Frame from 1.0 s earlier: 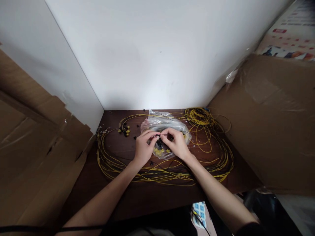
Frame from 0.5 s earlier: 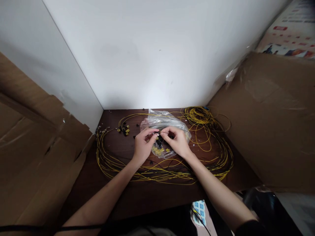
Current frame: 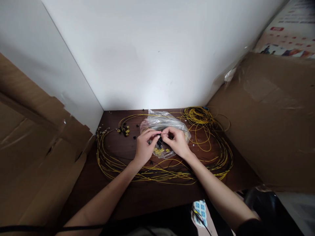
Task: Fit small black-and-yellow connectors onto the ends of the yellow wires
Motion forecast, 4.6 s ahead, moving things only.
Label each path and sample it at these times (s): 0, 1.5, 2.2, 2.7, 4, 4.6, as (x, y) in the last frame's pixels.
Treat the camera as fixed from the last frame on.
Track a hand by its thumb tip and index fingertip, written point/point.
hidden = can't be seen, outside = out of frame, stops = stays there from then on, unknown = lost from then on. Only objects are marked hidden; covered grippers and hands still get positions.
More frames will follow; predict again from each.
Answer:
thin black-and-yellow wire: (163, 134) (163, 133) (163, 132) (164, 133) (162, 132) (163, 120)
small black connector: (160, 134) (159, 133) (157, 132) (161, 134) (156, 132) (134, 123)
left hand: (159, 137)/(162, 133) (159, 136)/(161, 133) (158, 133)/(160, 133) (162, 137)/(165, 140) (158, 134)/(158, 131) (135, 121)/(136, 122)
right hand: (163, 136)/(162, 137) (162, 133)/(161, 135) (164, 131)/(161, 132) (164, 132)/(161, 134) (164, 132)/(162, 132) (199, 114)/(190, 118)

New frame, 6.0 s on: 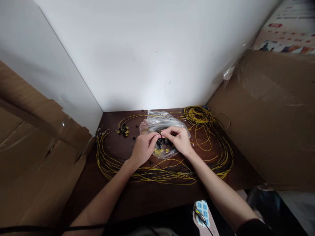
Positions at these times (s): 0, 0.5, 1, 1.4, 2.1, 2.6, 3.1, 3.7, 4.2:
thin black-and-yellow wire: (163, 134) (163, 133) (163, 133) (168, 128) (169, 128) (174, 125) stops
left hand: (158, 137)/(162, 138) (158, 138)/(161, 141) (159, 138)/(161, 142) (159, 138)/(161, 142) (158, 138)/(162, 139) (158, 137)/(161, 139) (159, 137)/(159, 146) stops
right hand: (163, 132)/(162, 135) (163, 134)/(160, 130) (160, 135)/(159, 137) (164, 130)/(164, 131) (162, 133)/(162, 134) (167, 128)/(167, 128) (162, 133)/(162, 133) (162, 134)/(160, 133) (164, 131)/(164, 130)

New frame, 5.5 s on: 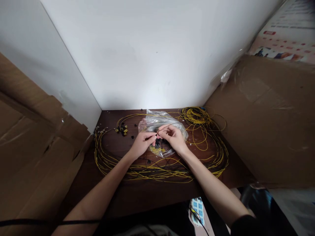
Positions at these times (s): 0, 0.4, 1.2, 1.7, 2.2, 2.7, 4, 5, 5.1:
left hand: (157, 137)/(157, 144) (157, 137)/(156, 145) (157, 137)/(159, 141) (157, 137)/(157, 145) (158, 138)/(161, 142) (158, 136)/(160, 138) stops
right hand: (159, 132)/(161, 131) (162, 128)/(163, 129) (157, 131)/(159, 131) (159, 130)/(162, 128) (157, 134)/(162, 134) (162, 130)/(162, 129) (168, 127)/(166, 128) (160, 135)/(158, 135) (161, 134)/(158, 133)

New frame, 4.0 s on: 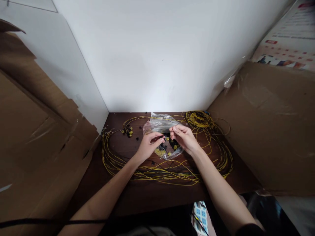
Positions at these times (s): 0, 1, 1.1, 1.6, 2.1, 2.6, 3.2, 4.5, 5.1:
small black connector: (164, 136) (162, 136) (163, 136) (167, 140) (158, 133) (163, 137) stops
left hand: (165, 140)/(165, 138) (165, 140)/(166, 139) (166, 142)/(167, 139) (168, 144)/(171, 142) (159, 133)/(162, 136) (165, 139)/(164, 139) (165, 139)/(164, 145) (165, 140)/(165, 139) (164, 140)/(163, 139)
right hand: (173, 129)/(171, 130) (165, 136)/(163, 136) (165, 135)/(163, 135) (175, 127)/(172, 126) (173, 127)/(171, 132) (165, 132)/(167, 139) (171, 128)/(171, 135) (165, 134)/(166, 137) (166, 133)/(168, 138)

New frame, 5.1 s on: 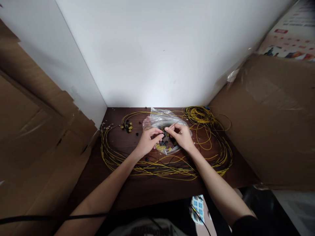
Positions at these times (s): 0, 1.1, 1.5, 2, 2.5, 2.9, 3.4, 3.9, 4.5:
thin black-and-yellow wire: (170, 127) (170, 126) (170, 128) (172, 126) (174, 127) (174, 128) (175, 126) (176, 127) (177, 124)
right hand: (166, 129)/(168, 134) (166, 128)/(167, 129) (164, 132)/(165, 133) (166, 129)/(166, 127) (167, 127)/(169, 129) (164, 131)/(165, 130) (167, 127)/(169, 128) (164, 131)/(164, 131) (169, 124)/(171, 124)

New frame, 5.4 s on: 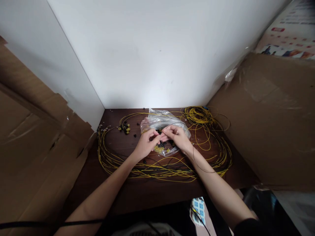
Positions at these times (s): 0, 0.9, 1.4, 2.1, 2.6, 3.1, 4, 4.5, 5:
thin black-and-yellow wire: (178, 132) (173, 127) (173, 126) (172, 127) (172, 126) (173, 124) (171, 128) stops
right hand: (163, 130)/(164, 133) (163, 132)/(164, 133) (165, 128)/(167, 130) (163, 131)/(165, 132) (165, 128)/(166, 130) (171, 124)/(169, 135) (163, 132)/(164, 134) (164, 131)/(165, 133) (165, 128)/(166, 129)

